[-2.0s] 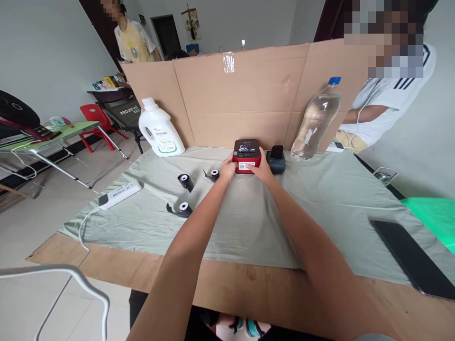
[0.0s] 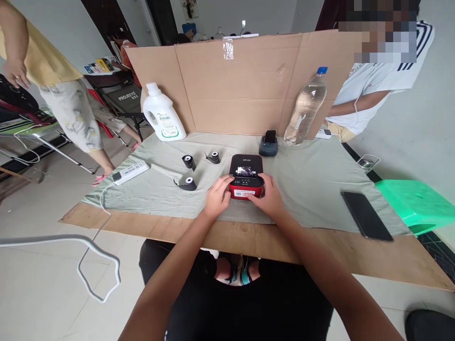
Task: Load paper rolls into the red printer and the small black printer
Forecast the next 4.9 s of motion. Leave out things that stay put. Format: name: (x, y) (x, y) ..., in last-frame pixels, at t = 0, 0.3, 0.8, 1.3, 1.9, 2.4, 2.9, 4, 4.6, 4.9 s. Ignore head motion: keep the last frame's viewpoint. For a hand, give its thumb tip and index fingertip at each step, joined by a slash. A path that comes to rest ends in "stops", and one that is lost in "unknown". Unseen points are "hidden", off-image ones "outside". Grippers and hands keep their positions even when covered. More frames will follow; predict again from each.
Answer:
thin black paper roll: hidden hidden hidden hidden (244, 165) (244, 165) (242, 170) (231, 170) (194, 160) (207, 164)
left hand: (225, 191)/(235, 179) (225, 190)/(234, 179) (226, 191)/(235, 180) (226, 191)/(235, 180) (225, 191)/(235, 180) (226, 191)/(236, 180) (226, 190)/(236, 180) (220, 183)/(222, 176) (198, 160)/(196, 156) (209, 167)/(205, 165)
right hand: (248, 193)/(257, 175) (248, 193)/(256, 175) (248, 193)/(256, 174) (250, 190)/(257, 169) (261, 146)/(259, 144) (251, 164)/(250, 166) (253, 170)/(243, 171) (238, 173)/(231, 171) (198, 216)/(197, 218) (198, 227)/(198, 228)

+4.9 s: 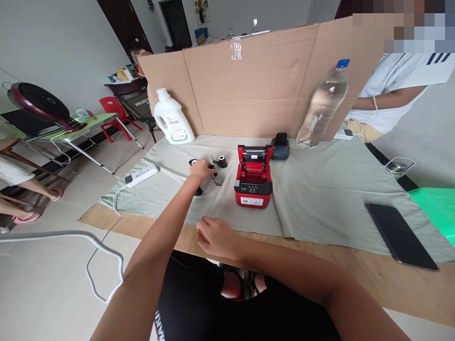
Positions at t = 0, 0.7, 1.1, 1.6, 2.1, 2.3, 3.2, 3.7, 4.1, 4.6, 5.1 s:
black paper roll with white core: (193, 163) (195, 166) (198, 149) (241, 171) (248, 169) (251, 174) (254, 179) (254, 183) hidden hidden hidden
left hand: (215, 171)/(212, 170) (194, 169)/(197, 162) (202, 153)/(196, 152) (243, 175)/(238, 178) (240, 181)/(239, 187) (251, 197)/(247, 190) (253, 194)/(251, 197) (253, 195)/(250, 200) (248, 201)/(254, 195) (238, 175)/(236, 164) (239, 177)/(237, 163)
right hand: (201, 235)/(201, 236) (201, 234)/(201, 235) (212, 195)/(212, 196) (241, 162)/(243, 168) (254, 163)/(252, 162) (256, 164)/(247, 160) (253, 171)/(247, 172) (262, 152)/(255, 148) (261, 169)/(256, 168) (259, 174)/(258, 160) (257, 176)/(259, 161)

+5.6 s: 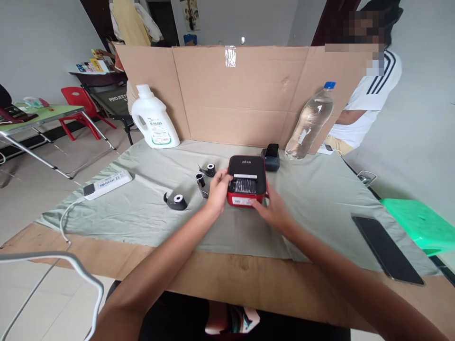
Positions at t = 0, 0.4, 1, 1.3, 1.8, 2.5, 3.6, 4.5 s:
red printer with black lid: (247, 182) (241, 152) stops
small black printer: (271, 159) (271, 159) (270, 157) (266, 183) (256, 202) (253, 208) stops
left hand: (232, 175)/(233, 170) (234, 143)/(231, 143) (261, 207)/(263, 192) (261, 230)/(264, 213) (243, 206)/(245, 204) (239, 203)/(242, 204) (238, 205)/(239, 208) (238, 198)/(240, 201)
right hand: (250, 198)/(257, 174) (242, 159)/(246, 148) (260, 167)/(279, 156) (258, 195)/(279, 176) (247, 214)/(271, 189) (241, 221)/(265, 194) (242, 223)/(265, 195) (243, 221)/(265, 198)

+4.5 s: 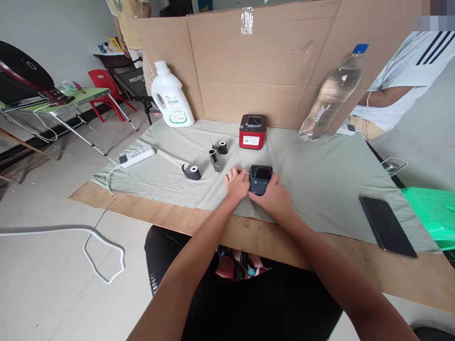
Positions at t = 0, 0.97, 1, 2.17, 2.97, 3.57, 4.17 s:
left hand: (246, 173)/(248, 177) (249, 173)/(251, 167) (249, 173)/(251, 168) (248, 175)/(258, 170) (248, 180)/(259, 184) (245, 173)/(253, 173) (250, 164)/(251, 168)

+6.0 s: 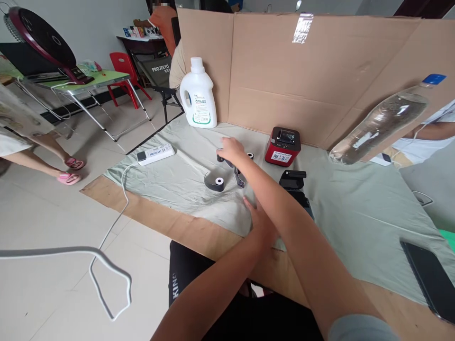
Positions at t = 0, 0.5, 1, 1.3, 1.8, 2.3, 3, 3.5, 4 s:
small black printer: (297, 193) (297, 193) (297, 193) (297, 193) (297, 193) (297, 193) (300, 210) (292, 206) (292, 210)
black paper roll with white core: (250, 157) (249, 159) (303, 191) (301, 200) (299, 196) (291, 197) hidden hidden hidden
left hand: (288, 215)/(284, 198) (277, 207)/(270, 192) (271, 188)/(274, 181) (298, 206)/(291, 191) (294, 198)/(286, 194) (276, 188)/(276, 192) (294, 223)/(302, 224) (275, 195)/(276, 185) (281, 208)/(296, 217)
right hand: (220, 150)/(222, 145) (249, 161)/(246, 156) (309, 199)/(306, 194) (305, 200)/(299, 193) (304, 199)/(294, 192) (295, 197)/(288, 192) (306, 184)/(297, 180) (301, 204)/(290, 190) (285, 226)/(305, 202)

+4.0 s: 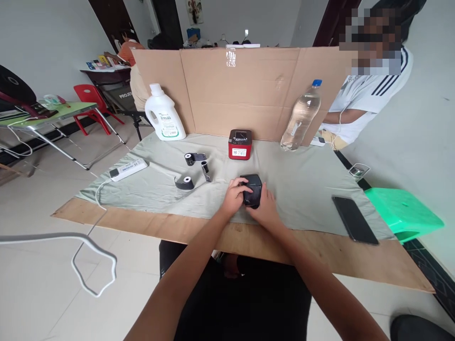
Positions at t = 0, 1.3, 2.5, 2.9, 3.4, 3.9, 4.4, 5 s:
red printer with black lid: (240, 145) (240, 142) (246, 176) stops
small black printer: (251, 190) (266, 148) stops
left hand: (240, 190)/(252, 193) (235, 143)/(233, 137) (227, 187)/(236, 178) (226, 187)/(236, 177) (225, 183)/(235, 171) (224, 184)/(237, 168) (225, 185)/(235, 164) (226, 183)/(238, 170)
right hand: (246, 204)/(259, 182) (236, 150)/(251, 136) (242, 190)/(260, 168) (242, 191)/(255, 171) (243, 191)/(255, 169) (246, 188)/(256, 162) (258, 155)/(254, 160) (246, 174)/(245, 175)

